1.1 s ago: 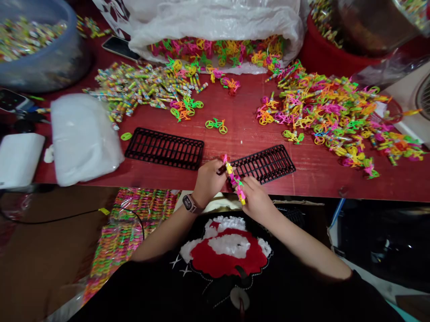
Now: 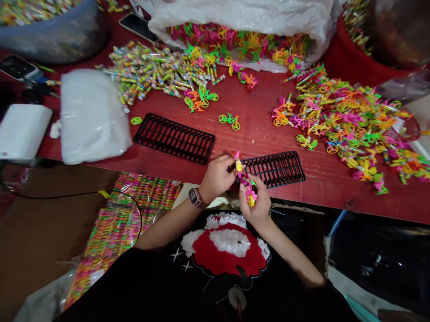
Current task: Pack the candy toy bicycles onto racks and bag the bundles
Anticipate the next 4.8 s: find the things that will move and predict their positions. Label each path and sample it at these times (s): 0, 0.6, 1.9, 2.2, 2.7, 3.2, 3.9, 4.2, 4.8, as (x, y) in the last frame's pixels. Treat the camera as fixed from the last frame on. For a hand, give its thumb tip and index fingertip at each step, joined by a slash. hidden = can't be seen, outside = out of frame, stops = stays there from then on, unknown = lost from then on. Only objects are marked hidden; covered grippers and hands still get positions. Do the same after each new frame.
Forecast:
black slotted plastic rack: (269, 171) (270, 170) (271, 168) (270, 168) (269, 167) (265, 157) (261, 181) (267, 178) (266, 173)
pink and green candy toy bicycle: (249, 191) (247, 191) (246, 191) (246, 191) (246, 190) (253, 184) (233, 198) (236, 198) (241, 199)
green and yellow candy toy bicycle: (306, 141) (306, 141) (306, 141) (306, 141) (306, 141) (306, 141) (288, 162) (251, 167) (251, 169)
left hand: (241, 167)/(238, 171) (242, 166)/(238, 172) (241, 166)/(235, 173) (239, 166)/(236, 172) (238, 167)/(238, 169) (233, 169)/(235, 170) (229, 172)/(234, 173) (231, 170)/(236, 171) (233, 171)/(235, 169)
right hand: (241, 189)/(247, 175) (241, 190)/(243, 177) (237, 189)/(243, 177) (239, 187)/(242, 176) (236, 195)/(248, 172) (319, 137)/(310, 133) (273, 166)/(278, 162) (241, 170)/(239, 165) (244, 168)/(239, 166)

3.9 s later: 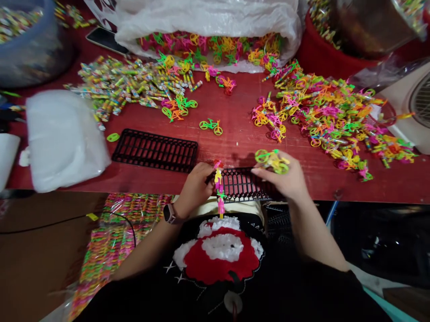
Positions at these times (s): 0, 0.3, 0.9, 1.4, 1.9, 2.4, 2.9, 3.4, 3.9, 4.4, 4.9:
black slotted plastic rack: (247, 183) (252, 180) (250, 175) (250, 173) (250, 174) (250, 179) (247, 173) (248, 174) (245, 175) (249, 172) (248, 171)
green and yellow candy toy bicycle: (271, 161) (236, 169) (234, 169) (232, 173) (226, 173) (223, 177) (219, 170) stops
yellow and orange candy toy bicycle: hidden hidden hidden hidden hidden (274, 128) (232, 139) (238, 134) (243, 150) (234, 195) (230, 196)
right hand: (255, 168)/(260, 163) (225, 175)/(223, 171) (228, 173)/(223, 171) (230, 176)/(221, 174) (228, 174)/(222, 178) (284, 126)/(273, 121) (262, 141)/(259, 138) (234, 145)/(237, 146) (237, 164)/(237, 167) (225, 197)/(227, 199) (226, 198)/(222, 196)

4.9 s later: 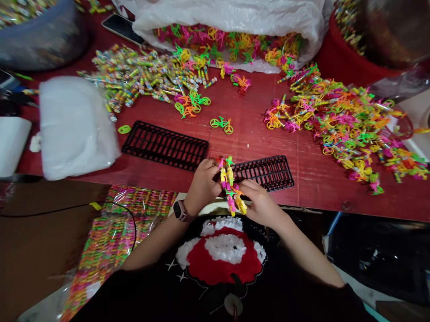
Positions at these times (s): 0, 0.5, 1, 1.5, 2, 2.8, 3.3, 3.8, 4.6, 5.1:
yellow and orange candy toy bicycle: (239, 199) (238, 199) (236, 197) (238, 198) (240, 201) (239, 201) (233, 205) stops
orange and pink candy toy bicycle: hidden hidden hidden hidden hidden hidden (270, 125) (247, 177) (237, 178) (236, 178)
right hand: (235, 200)/(231, 198) (245, 197)/(239, 183) (235, 198)/(232, 188) (238, 211)/(241, 183) (240, 198)/(232, 194) (254, 184)/(245, 180) (279, 119)/(278, 122) (239, 179)/(234, 176) (239, 179)/(233, 179) (236, 180)/(231, 177)

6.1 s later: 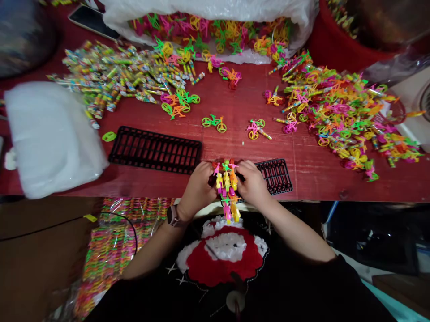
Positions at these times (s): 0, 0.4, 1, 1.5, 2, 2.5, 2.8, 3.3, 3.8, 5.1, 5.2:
black slotted plastic rack: (255, 179) (252, 183) (253, 164) (255, 163) (254, 162) (254, 167) (253, 170) (255, 177) (257, 185) (254, 181) (253, 181)
pink and green candy toy bicycle: (226, 210) (225, 207) (230, 200) (231, 202) (231, 202) (230, 202) (228, 204) (223, 209) (222, 215) stops
green and yellow candy toy bicycle: (226, 178) (225, 177) (220, 171) (221, 173) (220, 173) (221, 172) (220, 173) (220, 177) (222, 184) stops
yellow and orange candy toy bicycle: (234, 208) (233, 207) (237, 197) (239, 199) (238, 199) (236, 200) (235, 202) (230, 208) (229, 214) stops
orange and pink candy toy bicycle: (233, 177) (233, 177) (227, 171) (228, 172) (228, 172) (228, 171) (227, 173) (227, 177) (229, 182) stops
pink, yellow and green candy toy bicycle: (257, 129) (257, 130) (248, 187) (243, 194) (245, 195) (241, 195) (240, 197) (236, 203) (235, 210) (238, 213) (237, 214)
pink and yellow candy toy bicycle: (289, 123) (289, 123) (289, 123) (289, 123) (289, 123) (289, 123) (279, 125) (287, 132) (284, 140) (244, 176) (244, 176)
left hand: (221, 179)/(222, 178) (225, 182)/(225, 179) (217, 176)/(218, 174) (218, 175)/(219, 175) (218, 174)/(220, 173) (220, 176)/(220, 179) (219, 178)/(217, 182) (220, 178)/(222, 178) (223, 182)/(222, 183) (207, 174)/(209, 165) (210, 173)/(212, 162)
right hand: (232, 175)/(228, 177) (260, 139)/(260, 136) (240, 196)/(237, 192) (242, 196)/(239, 201) (253, 187)/(244, 179) (294, 130)/(286, 123) (283, 124)/(276, 120) (277, 134)/(279, 137) (284, 146)/(288, 147) (238, 182)/(233, 178) (238, 182)/(233, 178)

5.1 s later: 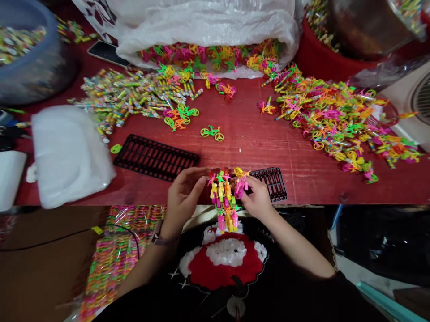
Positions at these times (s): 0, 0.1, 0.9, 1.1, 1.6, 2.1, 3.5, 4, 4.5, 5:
black slotted plastic rack: (250, 186) (249, 186) (247, 186) (248, 186) (250, 185) (252, 184) (251, 185) (251, 185) (247, 183) (241, 185)
pink and green candy toy bicycle: (221, 220) (221, 221) (221, 223) (222, 223) (222, 222) (222, 221) (223, 224) (223, 225) (216, 219) (208, 215)
green and yellow candy toy bicycle: (221, 189) (220, 189) (220, 190) (220, 191) (220, 190) (220, 189) (221, 196) (221, 196) (214, 187) (207, 185)
yellow and orange candy toy bicycle: (228, 220) (228, 221) (229, 221) (230, 222) (230, 220) (230, 220) (230, 223) (231, 223) (223, 217) (215, 213)
orange and pink candy toy bicycle: (228, 189) (227, 189) (227, 189) (228, 190) (227, 189) (226, 189) (227, 193) (227, 193) (221, 186) (214, 183)
pink, yellow and green candy toy bicycle: (235, 217) (235, 218) (235, 219) (236, 219) (236, 218) (236, 218) (236, 219) (237, 220) (230, 215) (221, 211)
pink and yellow candy toy bicycle: (241, 182) (241, 181) (240, 179) (239, 181) (239, 182) (233, 185) (233, 187) (232, 187) (227, 182) (220, 179)
left hand: (205, 180)/(207, 172) (207, 179)/(209, 169) (210, 168)/(212, 178) (213, 170)/(214, 180) (209, 170)/(215, 171) (202, 177)/(223, 172) (230, 181)/(231, 181) (225, 189)/(226, 170) (205, 195)/(205, 171) (210, 191)/(209, 172)
right hand: (235, 187)/(230, 183) (234, 187)/(230, 183) (232, 185)/(230, 182) (230, 188)/(229, 184) (236, 186)/(230, 184) (235, 184)/(229, 187) (233, 186)/(227, 185) (232, 186)/(226, 186) (231, 186)/(221, 183) (277, 115)/(281, 112)

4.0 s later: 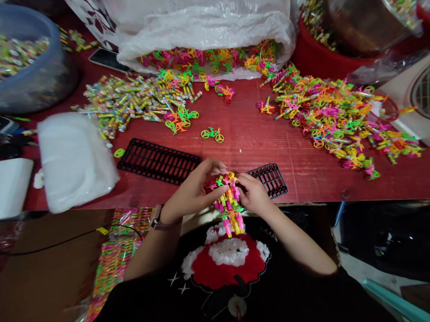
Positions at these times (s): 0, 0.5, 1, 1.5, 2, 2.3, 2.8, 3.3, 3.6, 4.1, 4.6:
black slotted plastic rack: (252, 184) (248, 183) (243, 185) (242, 173) (243, 168) (242, 168) (243, 166) (242, 172) (244, 176) (240, 184) (239, 182)
pink and green candy toy bicycle: (226, 224) (219, 219) (211, 215) (211, 202) (212, 199) (212, 199) (212, 198) (216, 203) hidden hidden hidden
green and yellow candy toy bicycle: (223, 197) (216, 188) (209, 186) (208, 176) (207, 172) (208, 174) (208, 173) (211, 177) hidden hidden hidden
yellow and orange candy toy bicycle: (234, 223) (226, 217) (218, 214) (218, 200) (218, 197) (219, 198) (219, 197) (222, 202) hidden hidden hidden
orange and pink candy toy bicycle: (229, 193) (223, 186) (216, 184) (214, 175) (214, 171) (214, 171) (214, 171) (217, 174) hidden hidden hidden
pink, yellow and green candy toy bicycle: (240, 219) (232, 215) (224, 211) (225, 197) (224, 194) (225, 195) (224, 194) (228, 199) hidden hidden hidden
pink and yellow candy toy bicycle: (234, 187) (229, 182) (222, 180) (220, 170) (219, 166) (220, 167) (220, 166) (223, 171) (222, 170) (219, 173) (218, 173)
yellow and magenta candy toy bicycle: hidden hidden hidden (281, 157) (250, 188) (239, 187) (231, 192) (234, 196) (232, 203) (225, 209) (223, 206)
yellow-wheeled candy toy bicycle: hidden hidden hidden (268, 145) (272, 144) (272, 144) (272, 144) (272, 144) (278, 138) (250, 168) (230, 172)
left hand: (227, 189)/(227, 171) (207, 196)/(207, 172) (212, 192)/(211, 173) (213, 182)/(210, 171) (214, 177)/(212, 171) (215, 177)/(212, 171) (214, 177)/(211, 171) (207, 189)/(205, 175) (233, 193)/(232, 194) (229, 199)/(221, 200) (227, 196)/(217, 201)
right hand: (234, 186)/(228, 186) (233, 186)/(223, 184) (276, 115)/(280, 111) (284, 167)/(287, 164) (237, 194)/(235, 191) (234, 194)/(230, 192) (230, 192)/(227, 195) (259, 164)/(253, 154) (269, 144)/(271, 146) (231, 170)/(239, 166) (229, 177)/(221, 178)

